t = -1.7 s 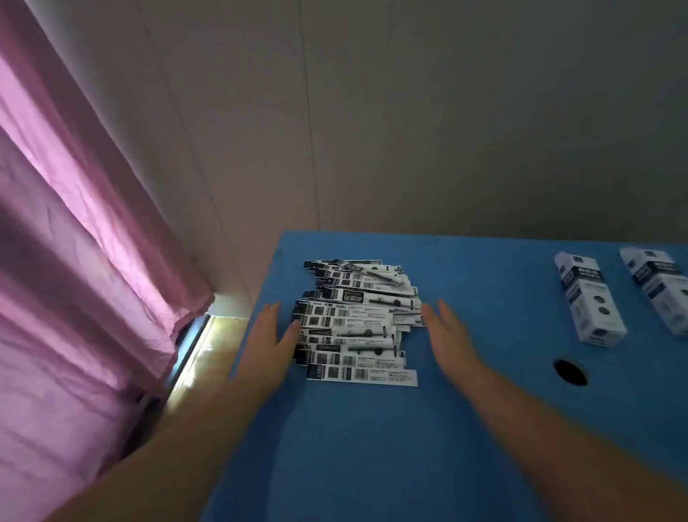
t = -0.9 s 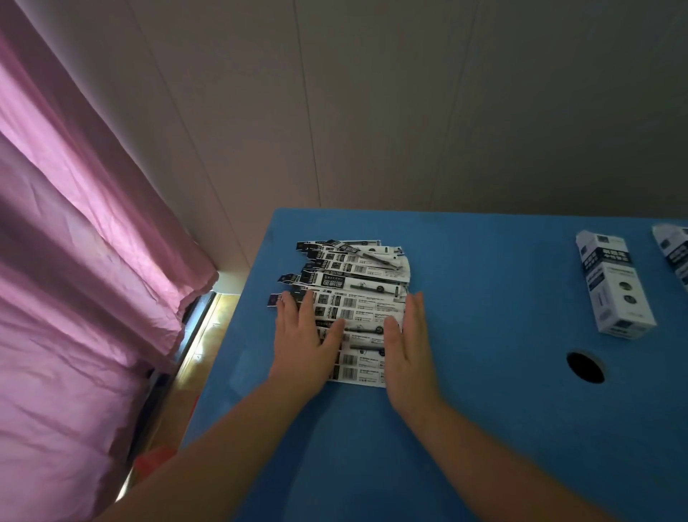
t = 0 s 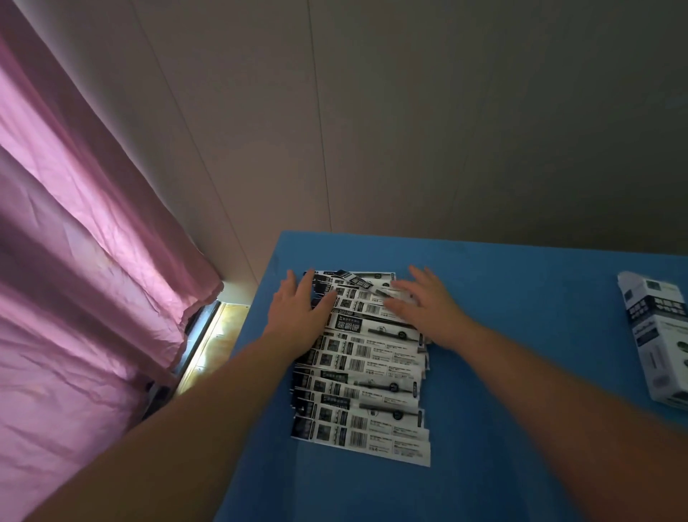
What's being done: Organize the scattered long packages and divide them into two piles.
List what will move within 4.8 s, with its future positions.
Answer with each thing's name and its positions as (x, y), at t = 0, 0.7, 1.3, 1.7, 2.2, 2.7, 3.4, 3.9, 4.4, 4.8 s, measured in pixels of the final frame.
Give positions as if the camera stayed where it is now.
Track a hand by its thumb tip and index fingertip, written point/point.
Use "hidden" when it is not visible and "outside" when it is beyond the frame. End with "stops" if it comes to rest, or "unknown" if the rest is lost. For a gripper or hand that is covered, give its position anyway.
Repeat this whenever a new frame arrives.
bundle of long pen refill packages: (361, 404) (361, 404) (380, 411) (376, 380) (383, 369) (378, 370) (359, 398) (416, 410) (585, 430) outside
left hand: (332, 290)/(309, 267) (347, 290)/(335, 270) (361, 431)/(363, 337) (357, 404)/(373, 352) (351, 383)/(359, 372) (352, 391)/(355, 378) (364, 419)/(359, 433) (416, 445)/(410, 454) (616, 472)/(619, 482) outside
right hand: (386, 297)/(389, 280) (392, 273)/(395, 256) (434, 331)/(442, 291) (455, 426)/(468, 371) (481, 489)/(490, 423) (494, 504)/(503, 434) (494, 508)/(504, 439) outside/(615, 498) outside outside

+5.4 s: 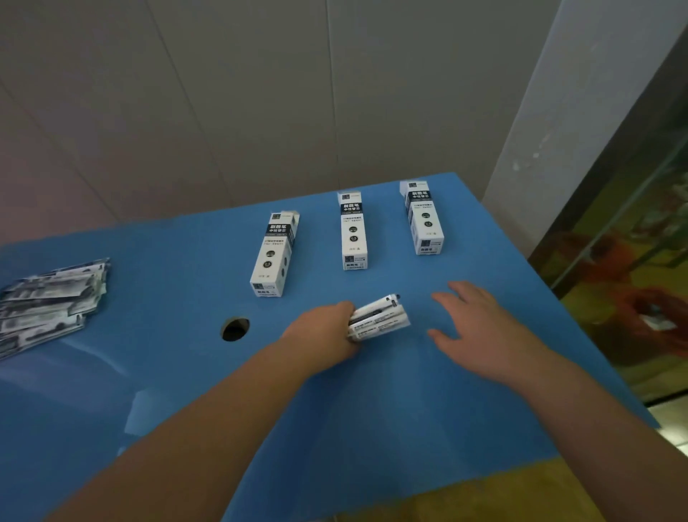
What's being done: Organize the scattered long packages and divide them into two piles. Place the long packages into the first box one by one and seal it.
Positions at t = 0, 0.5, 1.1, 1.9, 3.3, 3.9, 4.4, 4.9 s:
bundle of long pen refill packages: (363, 324) (360, 329) (351, 356) stops
white and black pen refill box: (275, 254) (275, 254) (278, 252) (261, 254) (268, 324) (265, 323) (266, 319) (262, 317)
pair of long pen refill packages: hidden hidden (343, 293) (342, 297) (349, 233) (281, 311) hidden hidden
pair of long pen refill packages: hidden hidden hidden hidden (346, 318) (346, 318) (332, 303) (336, 300)
left hand: (357, 343)/(348, 326) (361, 355)/(352, 298) (292, 239)/(260, 224) (281, 256)/(261, 240) (304, 339)/(263, 308) (300, 336)/(258, 311) (302, 334)/(260, 310) (295, 333)/(258, 312)
right hand: (429, 328)/(434, 289) (396, 309)/(401, 274) (373, 296)/(375, 264) (355, 315)/(359, 317) (315, 261)/(310, 266) (317, 300)/(307, 268) (332, 308)/(348, 301) (353, 297)/(357, 306)

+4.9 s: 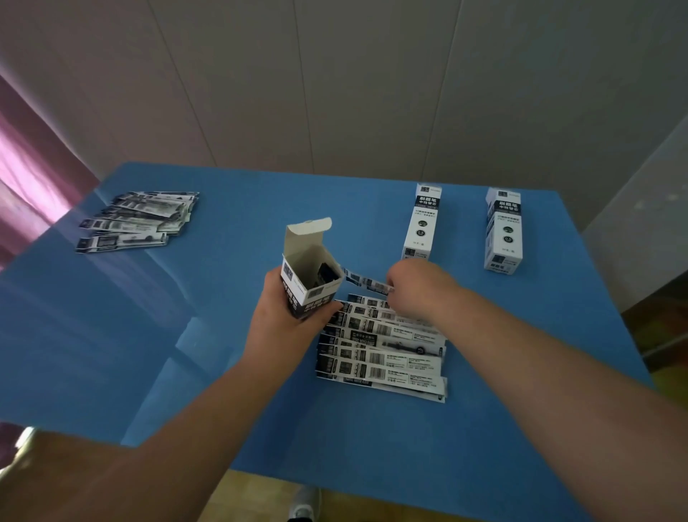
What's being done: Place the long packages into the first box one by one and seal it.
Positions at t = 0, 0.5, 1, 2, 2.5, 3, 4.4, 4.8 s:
pair of long pen refill packages: (385, 288) (420, 207) (387, 202) hidden hidden hidden hidden hidden
pair of long pen refill packages: hidden (376, 312) (376, 312) (382, 312) (383, 308) (406, 269) hidden hidden
right hand: (403, 291)/(404, 301) (394, 228)/(401, 235) (342, 232)/(346, 238) (383, 322)/(392, 308) (388, 313)/(388, 312) (400, 270)/(405, 282) (377, 329)/(395, 327) (377, 320)/(408, 325)

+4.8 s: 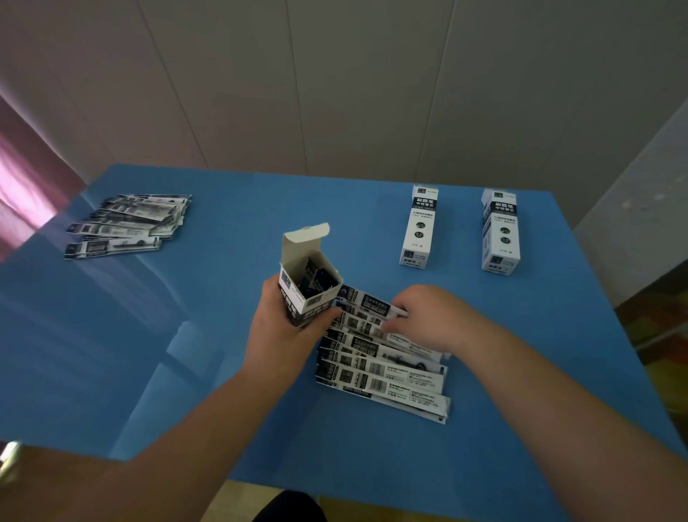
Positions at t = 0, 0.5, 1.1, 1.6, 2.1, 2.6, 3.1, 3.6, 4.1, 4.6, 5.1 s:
pair of long pen refill packages: (387, 315) (409, 278) (395, 210) (359, 250) (392, 195) (327, 246) (317, 283) hidden hidden hidden hidden
pair of long pen refill packages: hidden hidden hidden hidden (384, 323) (384, 323) (384, 323) (384, 323) (395, 319) (420, 332) (432, 291)
right hand: (378, 324)/(410, 328) (395, 282)/(404, 298) (338, 242)/(348, 258) (321, 268)/(345, 281) (352, 193)/(387, 235) (290, 259)/(322, 278) (305, 286)/(301, 278) (379, 326)/(390, 301) (397, 321)/(405, 334) (406, 325)/(407, 331) (410, 284)/(413, 286)

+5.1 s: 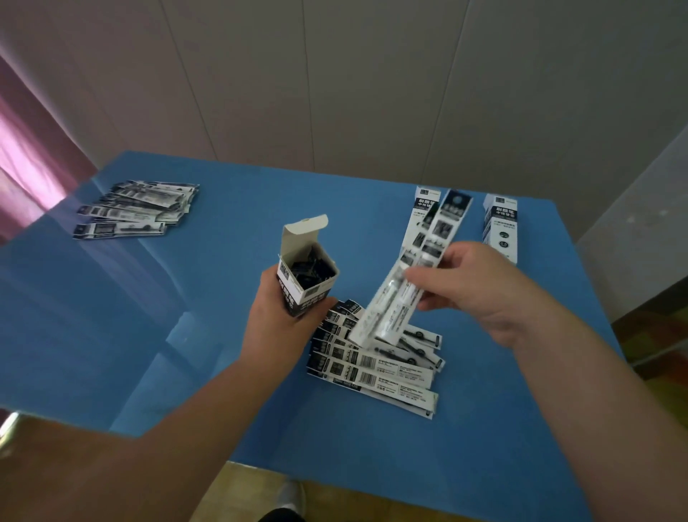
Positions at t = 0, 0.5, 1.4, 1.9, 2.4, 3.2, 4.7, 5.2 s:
pair of long pen refill packages: (413, 269) (357, 207) (263, 238) (268, 252) (259, 254) hidden hidden hidden
pair of long pen refill packages: hidden (387, 327) hidden hidden hidden (384, 328) (432, 212) (379, 219)
left hand: (332, 301)/(301, 269) (336, 303)/(307, 267) (328, 294)/(304, 264) (327, 302)/(315, 269) (335, 300)/(317, 266) (332, 305)/(304, 271) (329, 296)/(305, 259) (331, 300)/(316, 259)
right hand: (404, 277)/(406, 280) (350, 223)/(352, 237) (287, 261)/(305, 255) (300, 275)/(305, 288) (300, 272)/(315, 292) (380, 336)/(399, 331) (385, 220)/(380, 221) (325, 233)/(328, 238)

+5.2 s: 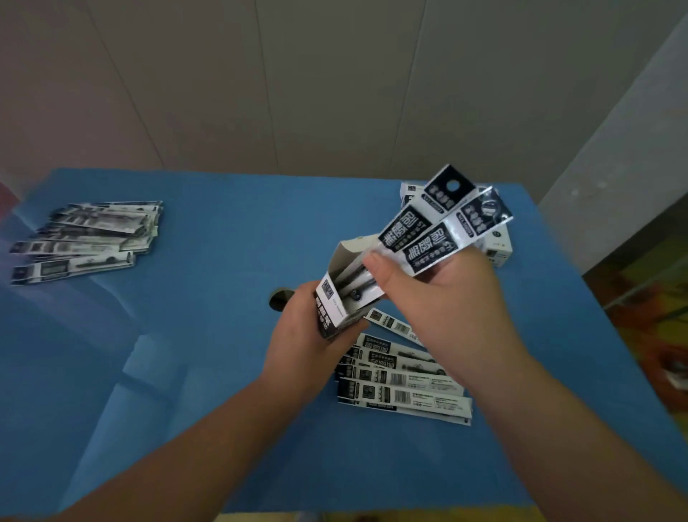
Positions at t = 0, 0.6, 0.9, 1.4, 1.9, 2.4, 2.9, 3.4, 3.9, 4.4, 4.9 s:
white and black pen refill box: (340, 299) (340, 304) (340, 308) (334, 300) (330, 301) (340, 312) (339, 309) (335, 305) (346, 314) (347, 315) (350, 319)
pair of long pen refill packages: (425, 237) (360, 281) (353, 286) hidden hidden hidden hidden hidden hidden hidden hidden
pair of long pen refill packages: (396, 328) (396, 328) (396, 328) (396, 328) (391, 344) (395, 332) (451, 287) (482, 254) (416, 273) (374, 297) (364, 316)
left hand: (365, 321)/(347, 282) (365, 325)/(348, 301) (362, 328)/(347, 306) (357, 326)/(332, 287) (355, 328)/(329, 290) (362, 333)/(336, 298) (360, 331)/(336, 294) (362, 326)/(342, 294) (367, 333)/(348, 303) (368, 330)/(351, 321) (366, 337)/(347, 330)
right hand: (372, 259)/(374, 263) (339, 288)/(348, 290) (334, 291)/(346, 303) (393, 255)/(390, 257) (390, 344)/(391, 337) (398, 342)/(414, 347) (432, 290)/(437, 284) (443, 248)/(444, 267) (372, 283)/(383, 293) (348, 299)/(353, 305) (357, 318)/(363, 337)

